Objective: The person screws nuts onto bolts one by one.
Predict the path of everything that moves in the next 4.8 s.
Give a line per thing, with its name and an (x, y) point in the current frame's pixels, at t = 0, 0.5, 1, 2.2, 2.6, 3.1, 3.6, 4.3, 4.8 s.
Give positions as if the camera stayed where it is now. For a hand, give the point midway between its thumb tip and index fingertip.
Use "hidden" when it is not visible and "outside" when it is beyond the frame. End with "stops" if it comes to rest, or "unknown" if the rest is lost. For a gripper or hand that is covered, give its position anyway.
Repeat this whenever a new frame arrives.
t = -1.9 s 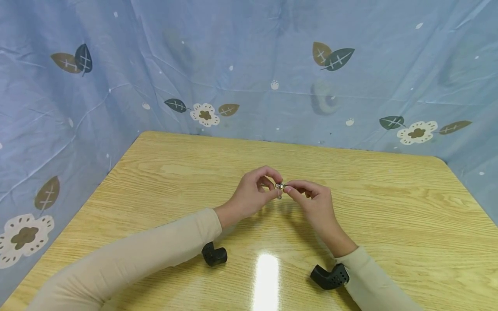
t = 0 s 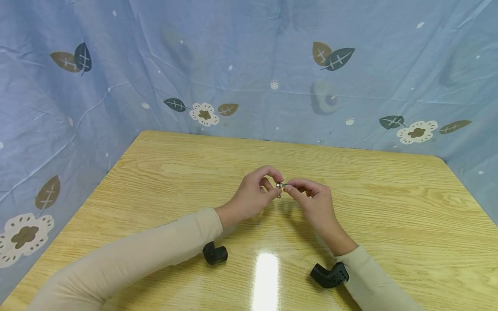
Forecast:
short silver bolt: (280, 185) (283, 185) (281, 184) (285, 184) (283, 184) (284, 185) (283, 182) (279, 174) (275, 170)
small silver hex nut: (282, 186) (282, 185) (282, 184) hidden (280, 184) hidden hidden (275, 174) (272, 170)
left hand: (284, 188) (283, 188) (286, 185) (285, 186) (284, 185) (283, 186) (281, 183) (277, 175) (273, 171)
right hand: (288, 187) (287, 187) (288, 186) (288, 186) (289, 186) (288, 187) (290, 185) (286, 177) (282, 171)

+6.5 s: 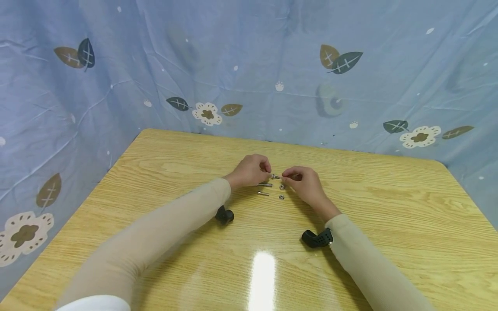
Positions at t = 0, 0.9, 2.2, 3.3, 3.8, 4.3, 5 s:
long silver bolt: (265, 185) (263, 183) (273, 177) (277, 177) (278, 180) (276, 180) (280, 177)
larger silver hex nut: (282, 187) (281, 188) (285, 178) (288, 177) (289, 181) (287, 180) (289, 177)
left hand: (271, 175) (258, 184) (267, 178) (271, 179) (273, 180) (271, 180) (274, 174)
right hand: (284, 178) (282, 189) (287, 177) (289, 177) (292, 178) (287, 181) (290, 178)

